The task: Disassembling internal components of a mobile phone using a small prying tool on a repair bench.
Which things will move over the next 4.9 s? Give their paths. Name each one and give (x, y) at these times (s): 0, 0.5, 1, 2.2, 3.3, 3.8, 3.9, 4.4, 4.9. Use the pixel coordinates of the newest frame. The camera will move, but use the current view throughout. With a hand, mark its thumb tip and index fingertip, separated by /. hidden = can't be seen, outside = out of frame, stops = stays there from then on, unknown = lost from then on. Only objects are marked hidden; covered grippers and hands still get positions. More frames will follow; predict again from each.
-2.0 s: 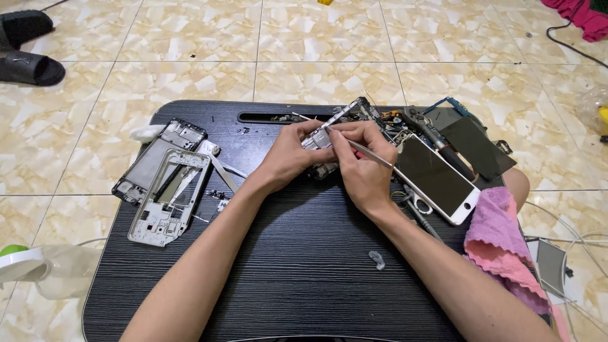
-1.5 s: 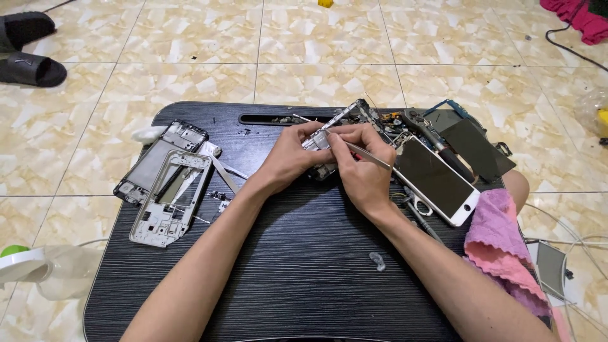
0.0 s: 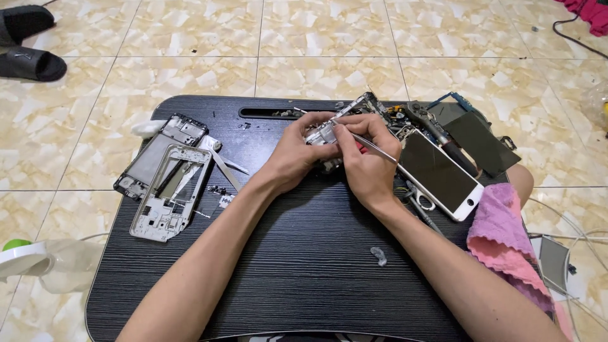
left hand: (349, 154)/(338, 119) (346, 142)/(336, 123) stops

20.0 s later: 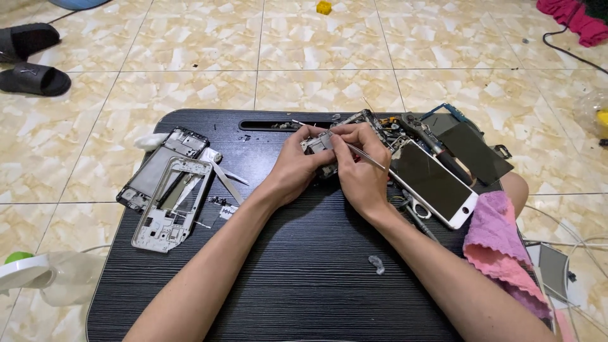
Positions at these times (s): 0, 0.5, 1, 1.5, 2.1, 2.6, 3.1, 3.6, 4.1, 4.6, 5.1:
right hand: (332, 135)/(336, 143) (328, 136)/(334, 142) (331, 136)/(337, 143) (331, 136)/(336, 142) (333, 134)/(337, 141) (328, 137)/(334, 143) (330, 134)/(334, 143) (329, 135)/(333, 141) (330, 134)/(333, 140) (324, 137)/(330, 145) (314, 144)/(322, 149)

